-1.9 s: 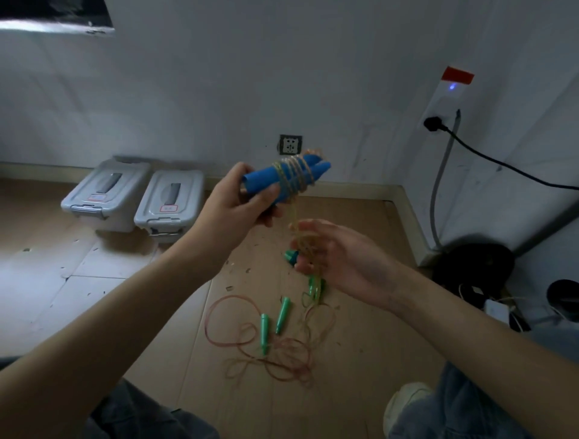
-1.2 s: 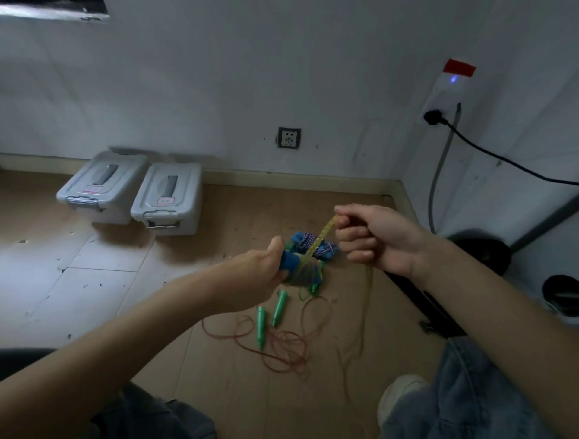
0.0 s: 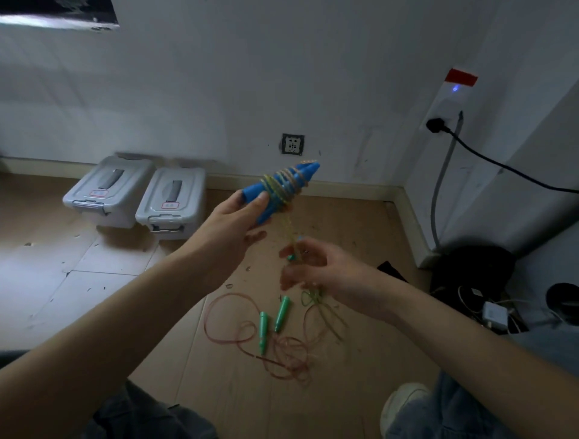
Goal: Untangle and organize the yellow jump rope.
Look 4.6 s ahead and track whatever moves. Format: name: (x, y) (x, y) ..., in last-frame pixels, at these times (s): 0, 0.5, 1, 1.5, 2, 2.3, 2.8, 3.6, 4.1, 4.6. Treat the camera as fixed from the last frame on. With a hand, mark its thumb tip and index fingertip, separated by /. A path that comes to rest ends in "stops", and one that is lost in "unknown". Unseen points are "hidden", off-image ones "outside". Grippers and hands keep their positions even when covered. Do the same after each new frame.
yellow jump rope with blue handles: (283, 186) (275, 231) (336, 256) (282, 170) (296, 268) (312, 271) (281, 227) (276, 165) (308, 244) (300, 241)
left hand: (266, 194)/(276, 185) (264, 230)/(258, 224) (314, 257)/(323, 257) (266, 177)/(277, 165) (282, 265)/(284, 263) (288, 264)/(306, 271) (269, 216)/(263, 209) (256, 183)/(279, 176) (284, 244)/(297, 245) (326, 272)/(322, 231)
right hand: (280, 271)/(279, 264) (317, 223)/(332, 240) (323, 240)/(342, 259) (306, 224)/(298, 241) (304, 252)/(333, 278) (314, 237)/(324, 267) (299, 254)/(340, 270) (308, 248)/(330, 276) (321, 214)/(329, 240) (321, 208)/(318, 242)

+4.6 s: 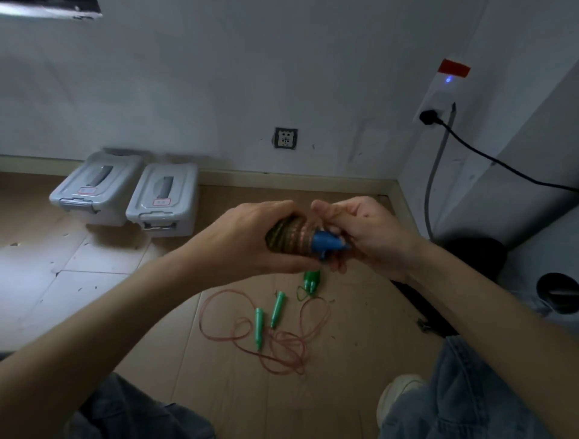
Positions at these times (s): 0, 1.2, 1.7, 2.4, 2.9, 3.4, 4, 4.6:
yellow jump rope with blue handles: (294, 236) (269, 235) (278, 247) (281, 247) (278, 258) (278, 259) (280, 255) (285, 253)
left hand: (321, 267)/(316, 226) (286, 221)/(277, 231) (290, 216)/(297, 228) (289, 213)/(296, 225) (292, 236)/(295, 238) (306, 260)/(304, 253) (296, 233)/(299, 240) (310, 248)/(308, 253)
right hand: (314, 202)/(312, 237) (301, 224)/(302, 222) (312, 198)/(298, 210) (308, 215)/(303, 204) (292, 240)/(291, 234) (295, 243)/(295, 247) (303, 231)/(299, 233) (315, 248)/(314, 240)

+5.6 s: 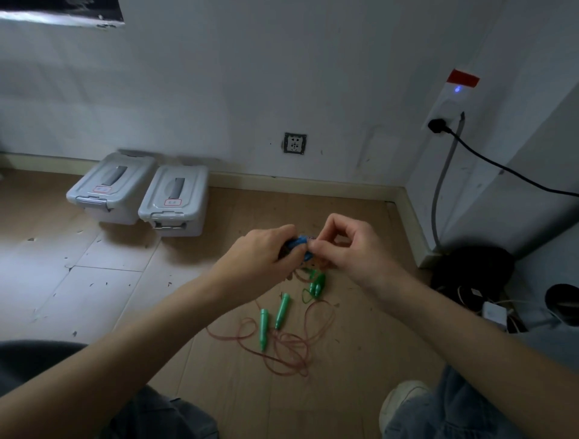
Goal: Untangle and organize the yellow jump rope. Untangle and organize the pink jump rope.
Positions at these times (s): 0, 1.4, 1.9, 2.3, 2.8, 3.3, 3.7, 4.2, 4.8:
yellow jump rope with blue handles: (293, 251) (283, 271) (288, 279) (293, 260) (288, 275) stops
pink jump rope with green handles: (272, 334) (272, 334) (272, 334) (272, 334) (268, 320) (275, 213) (303, 198) (323, 205) (295, 250)
left hand: (309, 247)/(301, 255) (300, 239)/(301, 252) (302, 264)/(302, 275) (259, 313)/(256, 318) (262, 316)/(257, 314) (280, 188)/(277, 189) (276, 198)/(277, 211) (284, 269)/(295, 240) (286, 208)/(301, 211)
right hand: (304, 244)/(318, 247) (305, 236)/(322, 244) (310, 243)/(317, 245) (308, 269)/(310, 269) (271, 321)/(280, 319) (271, 214)/(265, 208) (322, 176)/(325, 175) (324, 179)/(322, 180) (306, 221)/(295, 237)

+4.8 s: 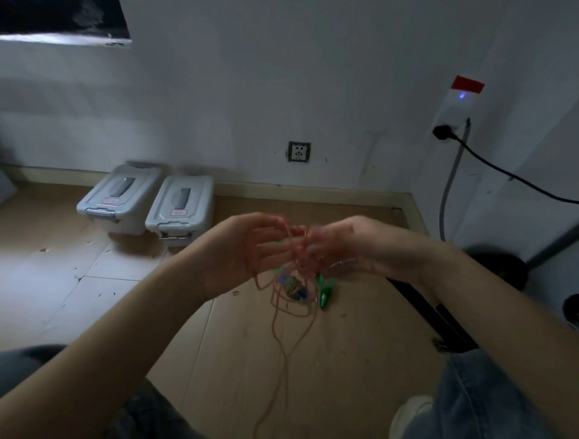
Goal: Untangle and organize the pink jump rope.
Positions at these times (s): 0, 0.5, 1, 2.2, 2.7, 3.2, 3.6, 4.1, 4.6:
pink jump rope with green handles: (295, 267) (310, 254) (314, 276) (282, 282) (271, 270) (253, 303) (233, 293) (280, 249) (297, 280)
left hand: (287, 223)/(302, 225) (258, 208)/(262, 226) (287, 226)/(297, 224) (269, 246)/(263, 265) (248, 220)/(249, 230) (272, 205)/(287, 212) (276, 194)/(296, 198) (233, 233)/(233, 240) (298, 247)/(305, 247)
right hand: (306, 238)/(297, 251) (337, 218)/(320, 222) (332, 196)/(323, 220) (327, 217)/(314, 219) (344, 218)/(337, 224) (314, 242)/(320, 190) (264, 281)/(244, 250) (359, 189)/(350, 201) (324, 187)/(322, 214)

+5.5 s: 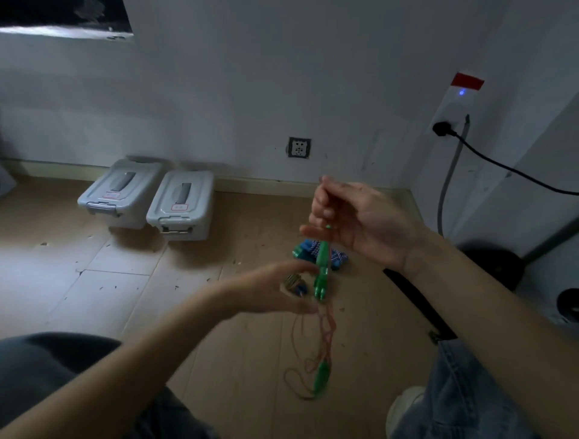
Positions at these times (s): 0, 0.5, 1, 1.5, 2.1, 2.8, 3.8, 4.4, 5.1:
pink jump rope with green handles: (323, 312) (310, 309) (292, 290) (307, 278) (300, 298) (309, 289) (266, 294) (266, 269) (283, 260)
left hand: (318, 304)/(326, 277) (291, 215)/(305, 226) (283, 203)/(281, 182) (257, 196)/(276, 193) (295, 220)/(307, 230) (312, 260)/(326, 250) (313, 270)/(320, 261) (296, 267)/(297, 260) (280, 267)/(284, 268)
right hand: (319, 177)/(322, 202) (319, 236)/(313, 250) (298, 237)/(291, 239) (337, 197)/(325, 205) (291, 248)/(293, 254) (307, 212)/(313, 244) (296, 248)/(317, 257) (313, 235)/(309, 254) (317, 250)/(320, 256)

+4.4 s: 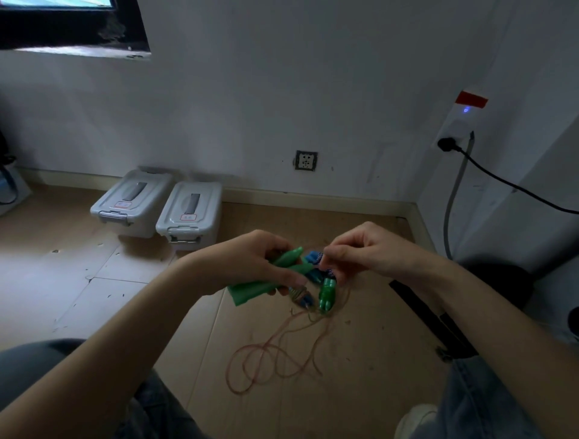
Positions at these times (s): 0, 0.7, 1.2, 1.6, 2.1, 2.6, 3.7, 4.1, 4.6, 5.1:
pink jump rope with green handles: (276, 281) (292, 272) (319, 350) (322, 267) (273, 221) (327, 343) (276, 235) (339, 327) (323, 253) (305, 231)
left hand: (305, 279)/(306, 272) (289, 279)/(293, 280) (310, 360)/(314, 364) (321, 281)/(332, 284) (278, 233)/(280, 219) (315, 354)/(328, 353) (274, 241)/(271, 241) (328, 333)/(340, 332) (318, 261)/(325, 242) (304, 235)/(310, 235)
right hand: (322, 249)/(317, 267) (325, 263)/(328, 269) (322, 339)/(320, 333) (332, 238)/(327, 248) (305, 261)/(307, 277) (317, 301)/(330, 314) (332, 237)/(354, 265) (340, 235)/(358, 259) (314, 288)/(343, 310) (313, 234)/(310, 254)

